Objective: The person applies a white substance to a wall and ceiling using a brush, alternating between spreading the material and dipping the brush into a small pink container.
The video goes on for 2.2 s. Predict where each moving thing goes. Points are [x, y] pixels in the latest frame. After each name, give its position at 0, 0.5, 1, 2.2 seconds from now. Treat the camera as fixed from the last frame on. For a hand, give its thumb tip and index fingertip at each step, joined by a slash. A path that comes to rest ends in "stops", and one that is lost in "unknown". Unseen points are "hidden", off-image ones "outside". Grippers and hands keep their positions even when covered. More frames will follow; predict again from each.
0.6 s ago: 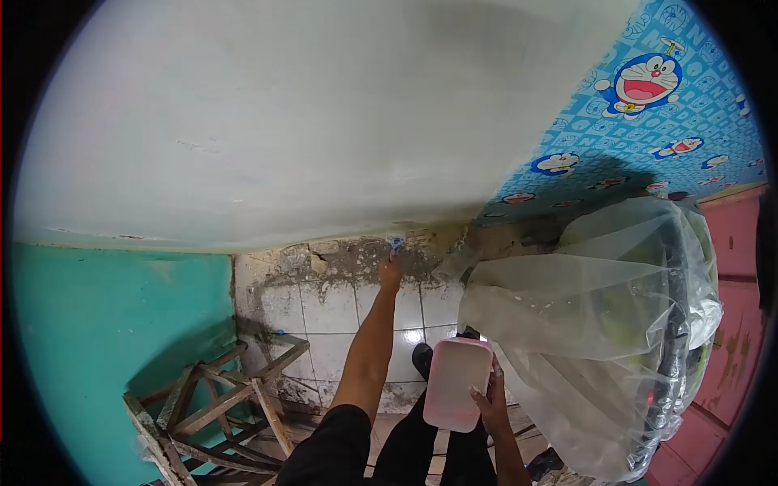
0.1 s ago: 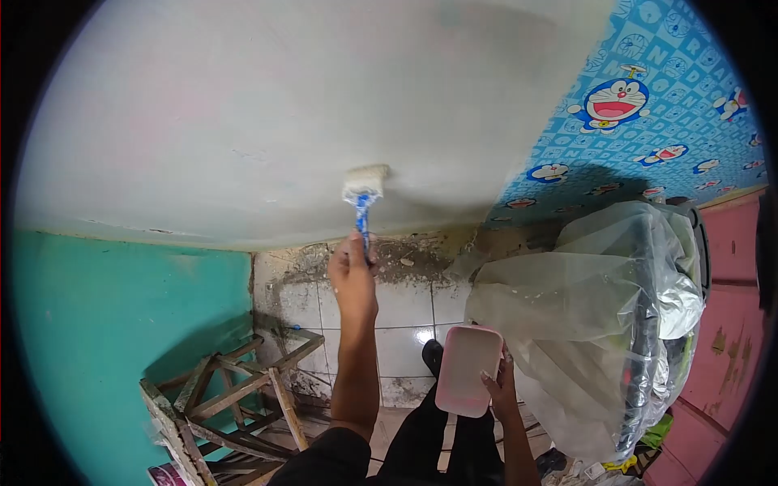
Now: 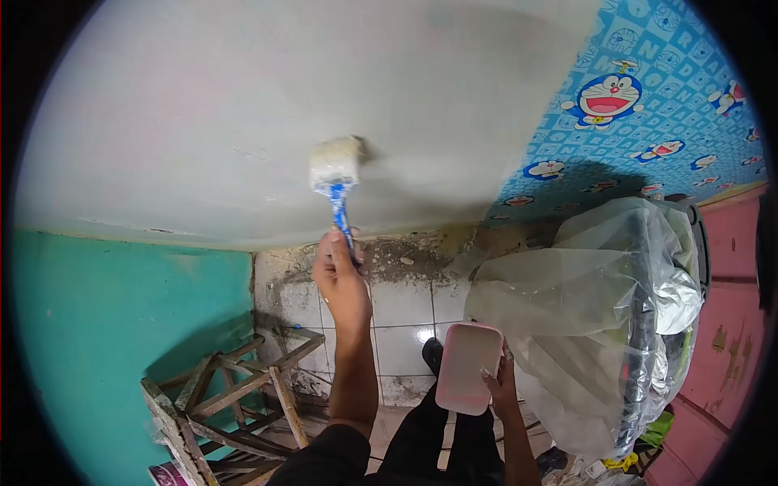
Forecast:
paintbrush with blue handle: [337, 188] [409, 216] [427, 240] [327, 212]
small pink plastic container: [469, 368] [475, 374] [474, 367] [441, 382]
left hand: [333, 233]/[355, 234] [412, 233]/[417, 240] [428, 248]/[426, 255] [331, 238]/[343, 241]
right hand: [481, 373]/[502, 339] [484, 380]/[507, 346] [483, 373]/[504, 343] [451, 390]/[469, 355]

